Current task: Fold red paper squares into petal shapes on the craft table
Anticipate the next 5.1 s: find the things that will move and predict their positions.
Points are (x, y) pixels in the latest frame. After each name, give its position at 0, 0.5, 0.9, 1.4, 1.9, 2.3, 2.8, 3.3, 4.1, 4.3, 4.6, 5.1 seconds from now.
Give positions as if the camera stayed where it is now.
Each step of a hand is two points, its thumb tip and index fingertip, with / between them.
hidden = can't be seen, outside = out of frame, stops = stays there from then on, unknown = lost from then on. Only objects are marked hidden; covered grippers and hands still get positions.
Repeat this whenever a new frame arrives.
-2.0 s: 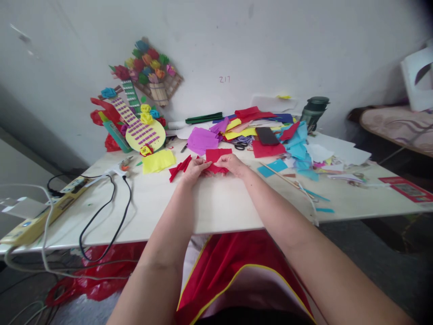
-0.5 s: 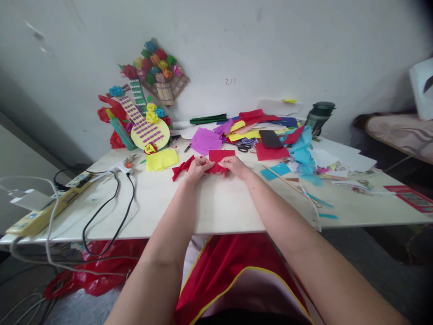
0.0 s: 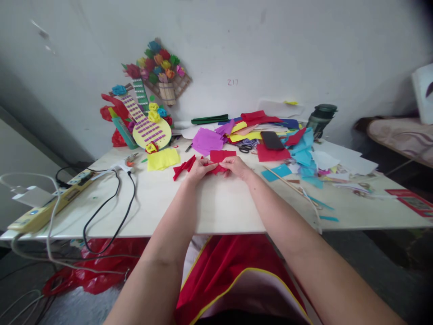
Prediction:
left hand: (218, 165)/(213, 168) (218, 162)/(214, 169) (219, 163)/(215, 167) (206, 151)/(210, 159) (217, 160)/(213, 164) (216, 160)/(212, 163) (217, 161)/(213, 164) (214, 160)/(213, 164) (218, 166)/(218, 165) (218, 167)/(217, 166) (218, 166)/(216, 164) (215, 165)/(215, 162)
right hand: (217, 163)/(222, 168) (217, 162)/(223, 166) (217, 166)/(223, 166) (217, 163)/(224, 164) (224, 151)/(223, 162) (220, 160)/(222, 163) (219, 161)/(220, 163) (218, 163)/(223, 165) (218, 165)/(223, 166) (218, 166)/(223, 166) (217, 166)/(221, 164) (220, 163)/(219, 161)

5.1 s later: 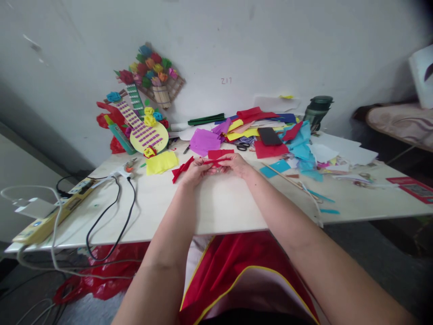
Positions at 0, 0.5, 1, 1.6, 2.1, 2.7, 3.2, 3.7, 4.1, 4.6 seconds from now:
left hand: (212, 165)/(212, 162) (210, 165)/(211, 161) (208, 165)/(211, 162) (208, 166)/(212, 162) (205, 165)/(208, 162) (213, 160)/(208, 169) (215, 161)/(206, 171) (214, 161)/(205, 171) (215, 163)/(206, 171) (219, 166)/(210, 173)
right hand: (217, 163)/(217, 161) (220, 164)/(217, 160) (222, 164)/(219, 161) (219, 160)/(219, 163) (216, 163)/(217, 162) (215, 166)/(216, 164) (223, 152)/(219, 161) (219, 157)/(222, 163) (218, 158)/(223, 163) (218, 166)/(220, 169)

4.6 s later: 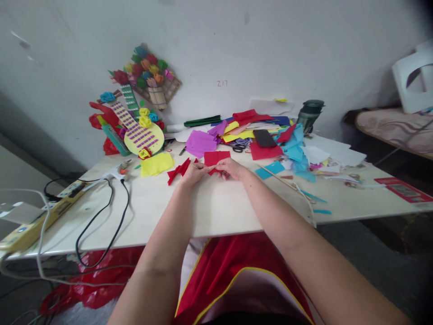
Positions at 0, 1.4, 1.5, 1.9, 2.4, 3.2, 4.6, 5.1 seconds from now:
red paper petal: (214, 171) (215, 172) (215, 171) (215, 171) (214, 171) (211, 167) (204, 165) (208, 168)
left hand: (214, 168)/(206, 174) (214, 170)/(210, 175) (214, 170)/(210, 175) (214, 171)/(211, 175) (213, 170)/(212, 173) (214, 167)/(205, 174) (204, 158)/(202, 164) (211, 163)/(207, 170)

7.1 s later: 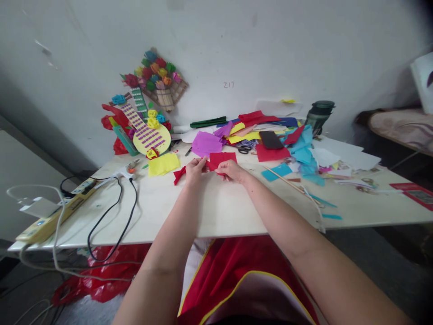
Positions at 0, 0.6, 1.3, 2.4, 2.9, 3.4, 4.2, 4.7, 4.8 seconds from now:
red paper petal: (210, 166) (212, 157) (188, 152) (176, 162) (177, 168) (180, 172) stops
red paper square: (223, 158) (223, 158) (223, 158) (223, 158) (223, 158) (223, 158) (224, 161) (223, 166) (220, 167)
left hand: (207, 157)/(204, 163) (216, 161)/(213, 165) (194, 154)/(190, 158) (178, 167)/(175, 167) (181, 169)/(176, 170) (198, 162)/(199, 162) (213, 171)/(214, 165) (215, 165)/(213, 162) (212, 163)/(211, 167)
right hand: (215, 171)/(220, 174) (214, 167)/(220, 170) (217, 165)/(220, 169) (222, 161)/(224, 166) (226, 160)/(226, 163) (242, 156)/(239, 155) (232, 160)/(230, 162) stops

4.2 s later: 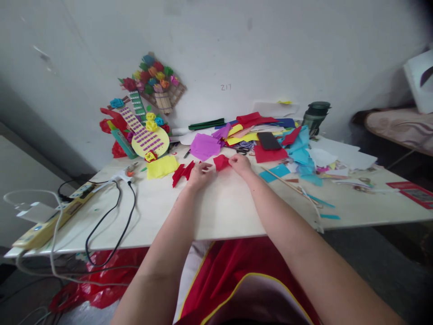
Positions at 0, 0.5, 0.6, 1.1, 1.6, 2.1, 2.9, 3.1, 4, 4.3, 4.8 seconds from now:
red paper square: (222, 162) (220, 168) (218, 169) (217, 165) (219, 166) (218, 170) (218, 174) (218, 176) (216, 178) stops
left hand: (212, 173)/(212, 167) (213, 167)/(211, 164) (211, 165)/(210, 169) (209, 164)/(207, 167) (212, 169)/(213, 167) (209, 167)/(210, 167) stops
right hand: (230, 161)/(229, 163) (228, 161)/(228, 161) (228, 160)/(228, 161) (225, 155)/(222, 157) (225, 159)/(225, 158) (223, 161)/(223, 161) (222, 166)/(222, 165) (220, 166)/(220, 166) (220, 168)/(220, 167) (221, 168)/(218, 166) (222, 168)/(217, 163)

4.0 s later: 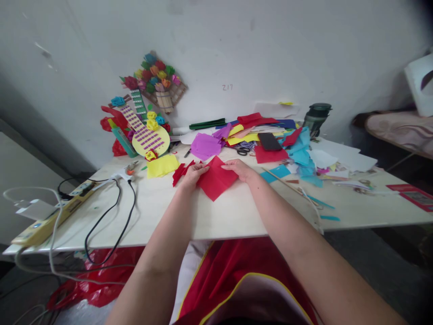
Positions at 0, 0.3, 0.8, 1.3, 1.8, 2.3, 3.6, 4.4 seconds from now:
red paper square: (216, 178) (217, 178) (218, 179) (219, 181) (220, 181) (218, 182) (218, 185) (219, 189)
left hand: (210, 168)/(207, 169) (209, 168)/(207, 167) (208, 168)/(208, 164) (207, 168)/(208, 165) (209, 168)/(209, 165) (207, 164)/(211, 167) (215, 172)/(212, 174) (217, 175)/(214, 176)

